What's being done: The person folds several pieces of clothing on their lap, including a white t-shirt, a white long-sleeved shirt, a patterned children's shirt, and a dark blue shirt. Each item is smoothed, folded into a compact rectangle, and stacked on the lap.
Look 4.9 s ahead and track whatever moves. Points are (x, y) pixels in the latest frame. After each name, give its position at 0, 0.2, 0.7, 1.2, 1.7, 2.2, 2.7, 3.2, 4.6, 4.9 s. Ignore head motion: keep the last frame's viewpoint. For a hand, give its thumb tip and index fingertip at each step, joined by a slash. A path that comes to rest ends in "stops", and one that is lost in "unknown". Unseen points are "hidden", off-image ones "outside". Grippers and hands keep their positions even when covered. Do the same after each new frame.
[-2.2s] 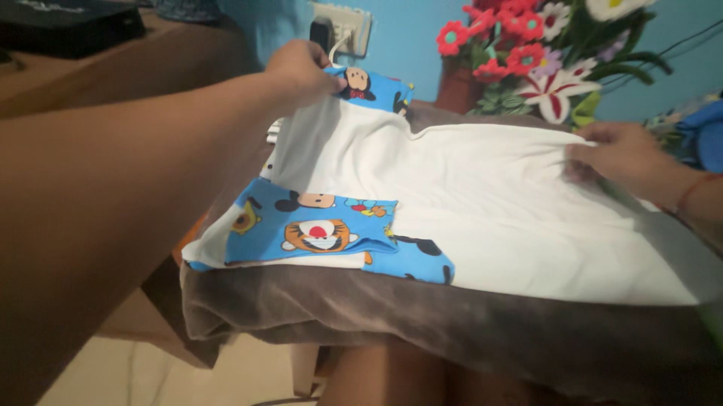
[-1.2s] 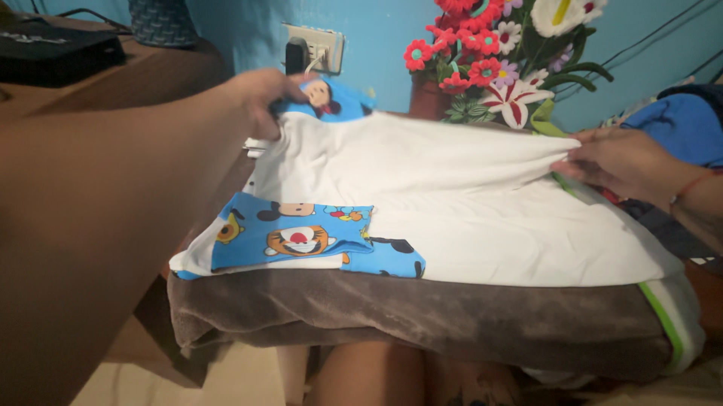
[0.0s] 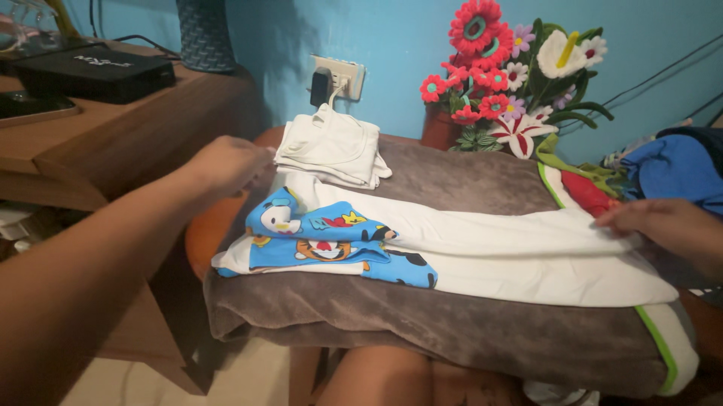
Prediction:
white children's shirt with blue cartoon sleeves: (441, 246) (437, 244) (439, 244) (438, 249) (424, 244) (405, 248) (419, 249) (425, 247) (410, 236) (409, 236)
left hand: (273, 153)/(273, 174) (287, 167)/(274, 181) (279, 166)/(268, 173) (287, 180)/(278, 184) (301, 176)/(282, 177) (288, 168)/(290, 142) (274, 208)/(270, 164) (350, 231)/(335, 206) (522, 261)/(487, 228) (521, 275)/(490, 236)
right hand: (614, 222)/(601, 226) (588, 204)/(590, 213) (580, 214)/(585, 220) (561, 220)/(574, 216) (445, 180)/(437, 187) (366, 200)/(365, 184) (376, 226)/(366, 208) (414, 230)/(407, 214) (580, 251)/(597, 244) (586, 236)/(592, 241)

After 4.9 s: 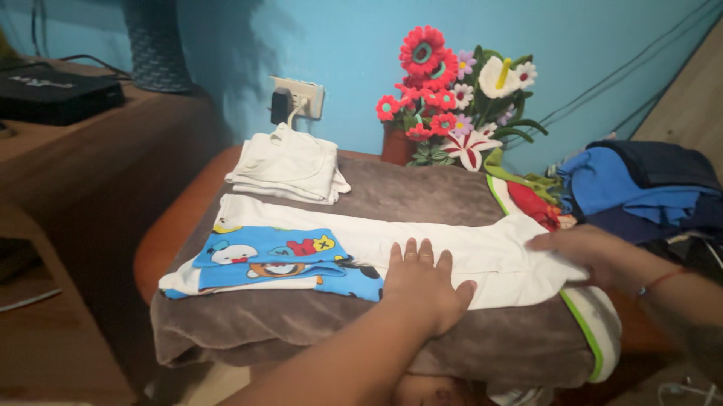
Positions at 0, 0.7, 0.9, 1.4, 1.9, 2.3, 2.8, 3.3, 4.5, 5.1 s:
white children's shirt with blue cartoon sleeves: (373, 250) (330, 245) (322, 245) (322, 250) (330, 254) (331, 252) (259, 241) (250, 238) (254, 257) (271, 253)
left hand: (469, 283)/(442, 248) (392, 199)/(394, 203) (388, 196)/(391, 215) (400, 221)/(400, 203) (436, 284)/(389, 237) (443, 318)/(381, 241) (347, 232)/(335, 221) (312, 247)/(317, 249) (263, 218)/(258, 201) (231, 252)/(229, 235)
right hand: (529, 244)/(536, 250) (399, 232)/(404, 222) (390, 227)/(387, 224) (427, 231)/(407, 212) (427, 252)/(433, 231) (431, 224)/(419, 238) (275, 158)/(274, 163) (241, 194)/(236, 194) (257, 264)/(248, 245) (298, 239)/(282, 226)

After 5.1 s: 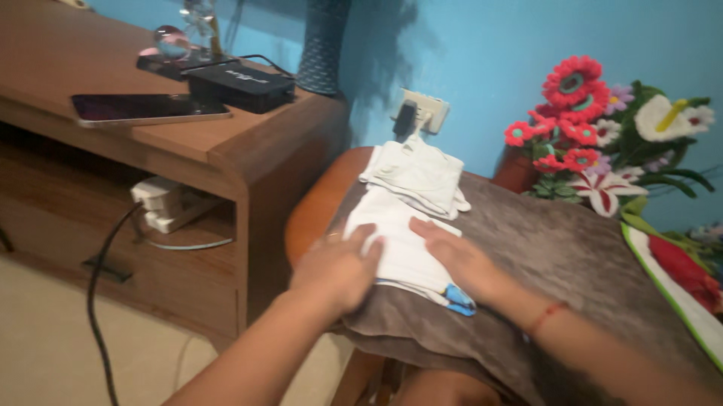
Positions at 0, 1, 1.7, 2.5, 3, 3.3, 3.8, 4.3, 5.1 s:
white children's shirt with blue cartoon sleeves: (401, 248) (460, 195) (438, 258) (471, 149) (430, 173) (415, 168) (412, 161) stops
left hand: (379, 240)/(370, 224) (419, 158)/(403, 165) (433, 252)/(427, 225) (441, 125)/(445, 95) (387, 178)/(392, 152) (485, 186)/(477, 145) outside outside (718, 287)/(705, 243)
right hand: (428, 241)/(409, 225) (537, 188)/(508, 197) (448, 248)/(447, 225) (509, 191)/(521, 156) (455, 207)/(464, 182) (473, 206)/(471, 184) outside outside outside

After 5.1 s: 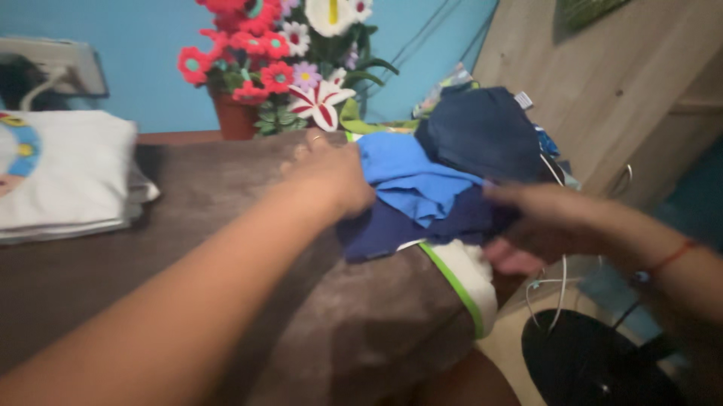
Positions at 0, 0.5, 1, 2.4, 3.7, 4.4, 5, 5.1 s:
dark blue shorts: (483, 135) (486, 145) (497, 214) (510, 182) (302, 167) (217, 116) (242, 216) (243, 217)
bright blue and navy garment: (412, 192) (408, 187) (371, 209) stops
left hand: (372, 183)/(357, 143) (428, 219)/(421, 190) (402, 135)/(413, 156) (492, 176)/(483, 193) outside/(231, 45) outside/(36, 110) (113, 336)/(110, 275) (104, 324)/(110, 276)
right hand: (483, 189)/(481, 225) (464, 139)/(475, 138) (418, 172)/(431, 137) (567, 119)/(540, 126) (290, 86)/(270, 29) (320, 184)/(279, 182) (147, 340)/(159, 298) (150, 327)/(167, 294)

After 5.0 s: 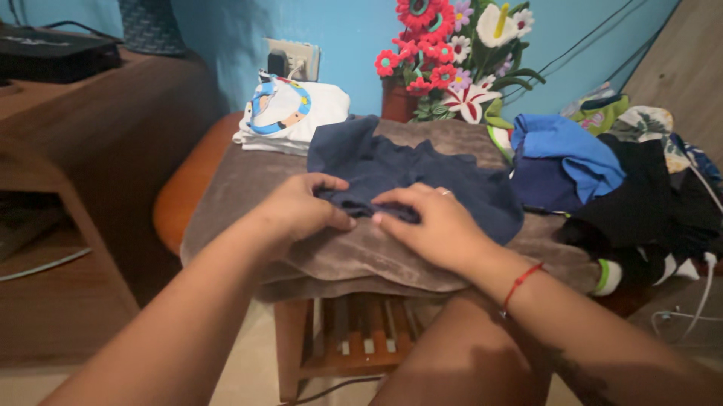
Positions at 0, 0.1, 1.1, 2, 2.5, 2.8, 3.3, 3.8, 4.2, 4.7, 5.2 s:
dark blue shorts: (412, 180) (412, 182) (411, 173) (411, 191) (404, 208) (407, 197) (493, 226) (479, 172) (426, 182) (384, 102) (456, 165)
left hand: (350, 223)/(344, 191) (349, 213)/(345, 190) (350, 196)/(306, 154) (376, 169)/(376, 153) (409, 126)/(428, 118) (415, 121)/(438, 120) (527, 109)/(507, 124) (513, 4)/outside (523, 66)/outside (273, 42)/(266, 23) (424, 119)/(452, 120)
right hand: (379, 226)/(382, 206) (381, 219)/(384, 207) (389, 189)/(396, 193) (391, 132)/(390, 140) (389, 150)/(372, 167) (393, 127)/(371, 133) (501, 117)/(484, 121) (535, 125)/(525, 130) (477, 117)/(427, 186) (542, 142)/(546, 114) (514, 62)/(471, 84)

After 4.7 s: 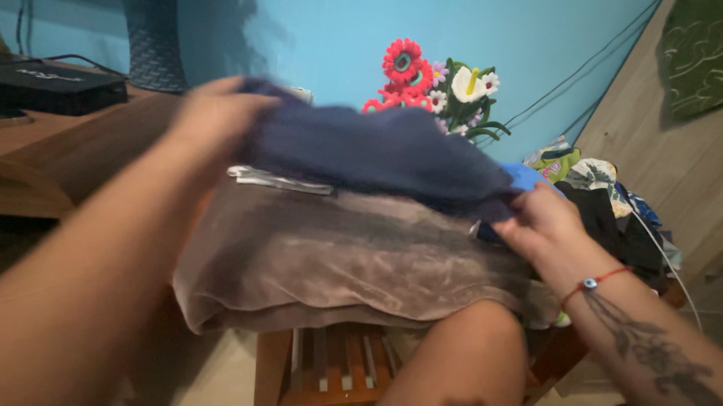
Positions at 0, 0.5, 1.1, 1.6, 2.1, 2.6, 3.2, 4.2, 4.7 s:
dark blue shorts: (373, 152) (436, 213) (400, 200) (415, 203) (434, 224) (428, 197) (438, 214) (375, 147) (398, 151)
left hand: (276, 98)/(271, 81) (408, 171)/(433, 173) (415, 164)/(431, 163) (403, 140)/(431, 136) (406, 192)/(394, 196) (408, 114)/(422, 123) (442, 158)/(442, 179) (404, 21)/(451, 30) (342, 17)/(364, 24)
right hand: (512, 193)/(514, 168) (484, 130)/(449, 144) (437, 154)/(414, 142) (431, 205)/(418, 177) (472, 198)/(454, 172) (492, 194)/(463, 167) (518, 173)/(476, 157) (426, 208)/(420, 154) (521, 80)/(524, 76)

